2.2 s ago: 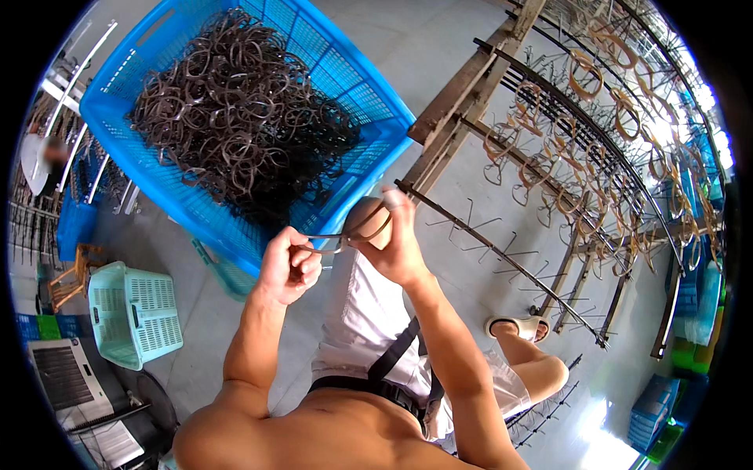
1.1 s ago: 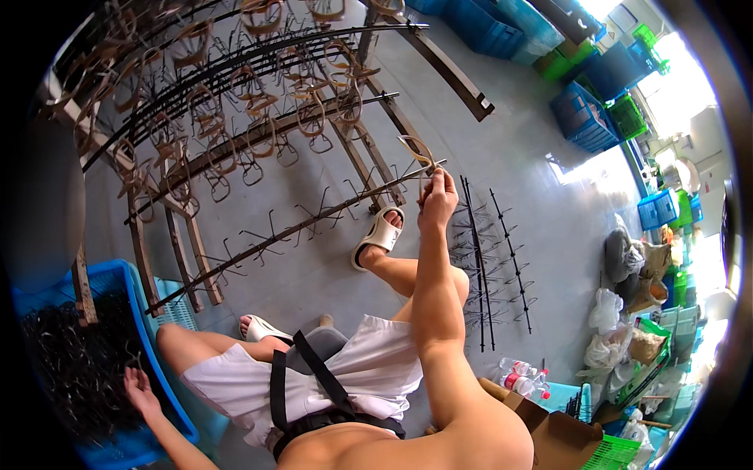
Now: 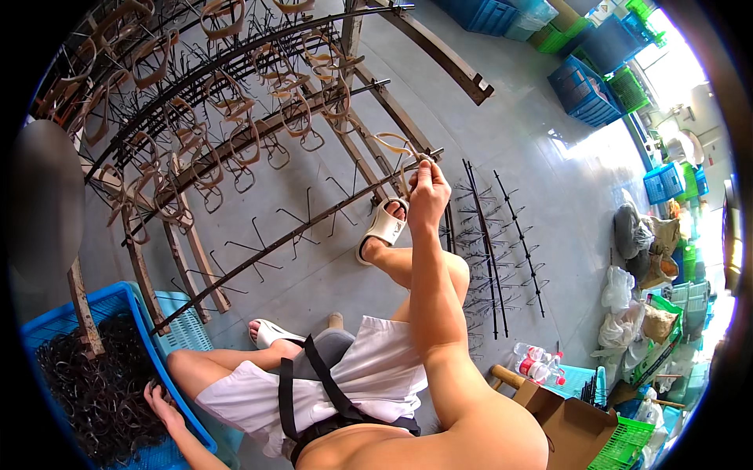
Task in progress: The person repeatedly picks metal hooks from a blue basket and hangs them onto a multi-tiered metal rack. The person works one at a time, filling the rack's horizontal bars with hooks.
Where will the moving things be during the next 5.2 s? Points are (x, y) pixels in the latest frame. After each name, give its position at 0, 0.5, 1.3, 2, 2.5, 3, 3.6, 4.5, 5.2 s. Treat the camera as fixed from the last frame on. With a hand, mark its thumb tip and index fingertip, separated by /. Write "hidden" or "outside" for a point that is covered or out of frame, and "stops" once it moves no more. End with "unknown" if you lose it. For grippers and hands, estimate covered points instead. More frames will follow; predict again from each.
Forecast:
brown eyeglass frame: (407, 156) (408, 154) (394, 166) (402, 158) (392, 166) stops
brown eyeglass frame: hidden hidden hidden (148, 377) (235, 311) (342, 173) (348, 174) (341, 183) (347, 183)
left hand: (152, 385)/(149, 382) (151, 381)/(157, 384) (144, 370)/(153, 371) (133, 373)/(129, 374) (248, 336)/(203, 315) (147, 375)/(140, 373) (144, 348)/(152, 345) (148, 388)/(150, 381) (139, 400)/(136, 391)
right hand: (425, 162)/(414, 166) (428, 164)/(415, 170) (414, 171)/(405, 171) (422, 159)/(416, 162) (279, 330)/(269, 312) (370, 178)/(360, 174) (386, 178)/(376, 176) (370, 185)/(364, 186) (379, 184)/(371, 183)

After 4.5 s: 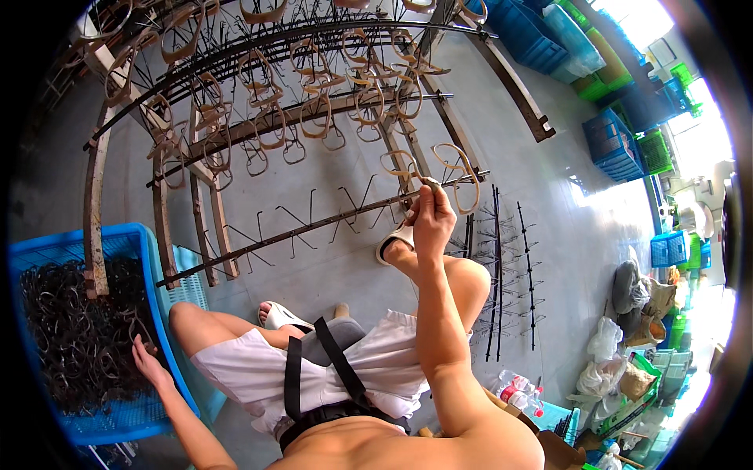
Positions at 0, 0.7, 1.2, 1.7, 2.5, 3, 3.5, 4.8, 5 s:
brown eyeglass frame: (406, 179) (411, 180) (422, 178) (403, 184) (409, 184) stops
brown eyeglass frame: (140, 333) (130, 333) (128, 329) (129, 328) (148, 342) (164, 352) (200, 300) (356, 198) (353, 200)
left hand: (135, 340)/(138, 333) (123, 352)/(121, 341) (122, 349)/(120, 338) (122, 344)/(122, 334) (127, 370)/(128, 358) (151, 372)/(157, 366) (148, 376)/(136, 370) (153, 360)/(154, 352) (149, 345)/(154, 349)
right hand: (426, 188)/(420, 187) (434, 189)/(426, 186) (438, 191)/(426, 193) (423, 195)/(414, 192) (401, 198)/(423, 187) (173, 320)/(179, 307) (223, 298)/(222, 296) (372, 203)/(364, 200) (369, 208)/(363, 211)

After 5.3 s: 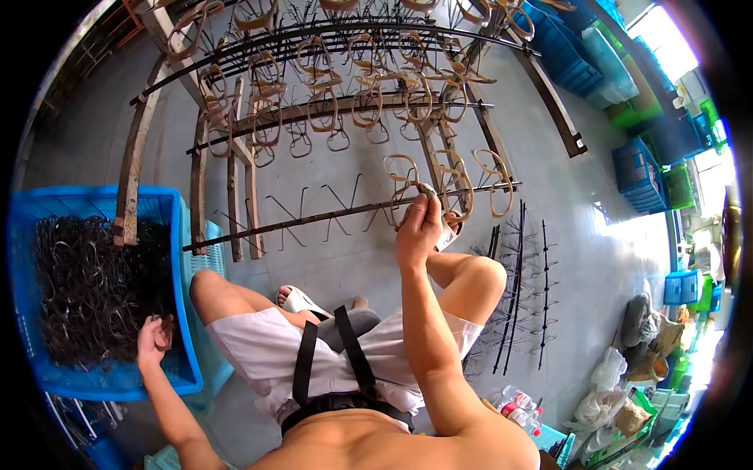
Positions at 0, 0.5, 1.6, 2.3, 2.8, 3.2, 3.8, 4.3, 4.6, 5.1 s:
brown eyeglass frame: hidden (161, 274) (224, 275) (302, 247) (355, 190) (354, 188) (338, 202) (345, 203) stops
brown eyeglass frame: hidden hidden hidden hidden (245, 294) (247, 295) (253, 296) (257, 292) (283, 265) (311, 213)
brown eyeglass frame: hidden hidden (195, 329) (207, 313) (202, 325) (204, 326) (205, 325) (203, 326) (234, 335) (236, 315)
left hand: (156, 318)/(155, 315) (174, 331)/(168, 323) (224, 323)/(217, 298) (232, 307)/(231, 300) (230, 318)/(224, 314) (234, 319)/(228, 312) (236, 318)/(229, 310) (236, 317)/(230, 312) (271, 319)/(259, 310) (250, 318)/(244, 305)
right hand: (421, 198)/(412, 198) (226, 278)/(223, 237) (263, 286)/(256, 275) (338, 241)/(329, 231) (376, 198)/(364, 208) (371, 199)/(358, 204) (352, 207)/(347, 208) (355, 226)/(365, 211) (298, 290)/(292, 273) (323, 218)/(315, 227)

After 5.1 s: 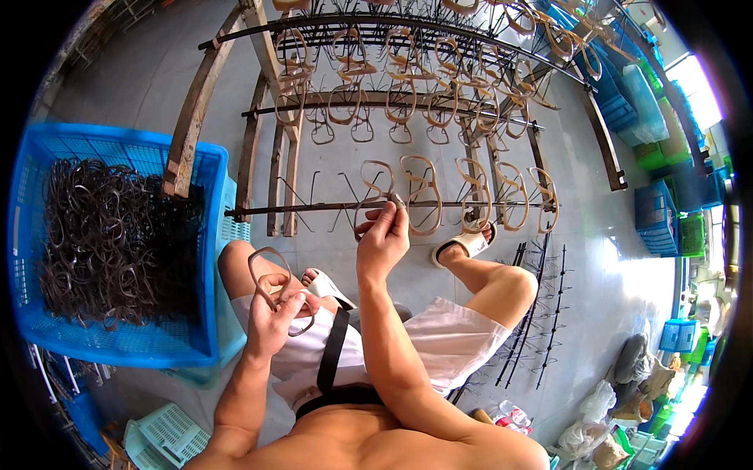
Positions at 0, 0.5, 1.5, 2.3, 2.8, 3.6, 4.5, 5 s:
brown eyeglass frame: (376, 197) (376, 187) (356, 192) (347, 202) stops
brown eyeglass frame: (280, 290) (276, 288) (285, 275) (314, 205) (327, 185) (306, 191) (314, 216) (314, 216)
brown eyeglass frame: hidden hidden hidden hidden hidden hidden (190, 269) (171, 280)
left hand: (296, 295)/(290, 281) (290, 294)/(281, 279) (270, 287)/(267, 279) (207, 240)/(208, 232) (187, 257)/(183, 249) (199, 268)/(191, 280) (184, 302)/(190, 294) (169, 315)/(169, 308)
right hand: (391, 205)/(379, 212) (396, 194)/(385, 203) (369, 198)/(366, 200) (329, 223)/(328, 222) (332, 198)/(325, 205) (309, 202)/(308, 199) (324, 214)/(320, 221) (234, 286)/(234, 253)

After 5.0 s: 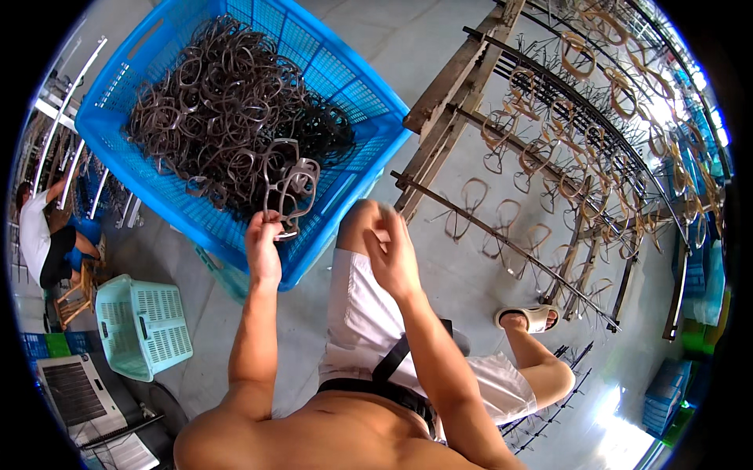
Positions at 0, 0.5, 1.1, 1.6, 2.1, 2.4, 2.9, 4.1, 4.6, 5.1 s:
brown eyeglass frame: (299, 194) (348, 187) (472, 261) (587, 344) (605, 300) (611, 299) (610, 309) (602, 300) stops
brown eyeglass frame: hidden hidden hidden hidden hidden hidden hidden (506, 327) (516, 348) (530, 348)
brown eyeglass frame: hidden hidden hidden hidden (476, 309) (469, 317) (471, 298) (471, 284) (490, 276) (508, 273)
brown eyeglass frame: hidden hidden hidden hidden (479, 346) (479, 346) (480, 327) (480, 315) (494, 303) (510, 296)
left hand: (274, 223)/(277, 216) (269, 210)/(274, 208) (420, 270)/(419, 259) (493, 326)/(491, 317) (475, 354)/(479, 340) (467, 345)/(476, 340) (475, 335)/(475, 324) (478, 327)/(475, 315) (493, 318)/(489, 308) (506, 312)/(509, 305)
right hand: (362, 239)/(379, 211) (338, 216)/(349, 187) (488, 272)/(523, 242) (596, 347)/(586, 343) (616, 312)/(612, 308) (617, 314)/(613, 310) (615, 322)/(612, 317) (607, 314)/(604, 307) stops

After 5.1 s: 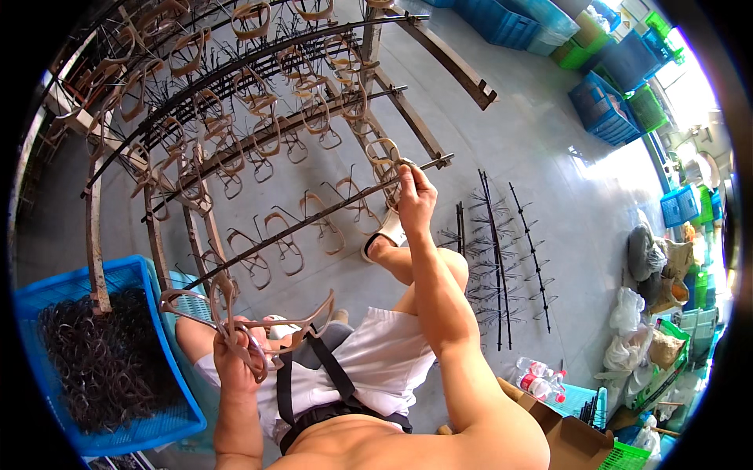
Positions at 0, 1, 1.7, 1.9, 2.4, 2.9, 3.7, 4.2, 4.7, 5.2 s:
brown eyeglass frame: (300, 327) (363, 175) (347, 180) (337, 190) (349, 183) (347, 191) stops
brown eyeglass frame: (202, 315) (214, 312) (219, 323) (215, 324) (218, 322) (313, 302) (302, 206) (299, 210) (303, 208) (280, 221)
brown eyeglass frame: (231, 320) (250, 301) (255, 305) (253, 302) (254, 304) (222, 322) (238, 315) (243, 315) (245, 313) (239, 345)
left hand: (236, 335)/(246, 320) (252, 329)/(243, 300) (236, 326)/(243, 314) (233, 326)/(244, 314) (239, 328)/(248, 314) (231, 326)/(241, 325) (245, 333)/(245, 328) (248, 333)/(249, 329) (249, 334)/(252, 329) (221, 344)/(216, 337)
right hand: (405, 168)/(399, 167) (376, 179)/(369, 178) (366, 181)/(357, 188) (355, 190)/(348, 201) (360, 189)/(365, 184) (315, 289)/(321, 285) (322, 208)/(313, 214) (311, 210)/(310, 224) (313, 210)/(314, 217) (260, 329)/(254, 316)

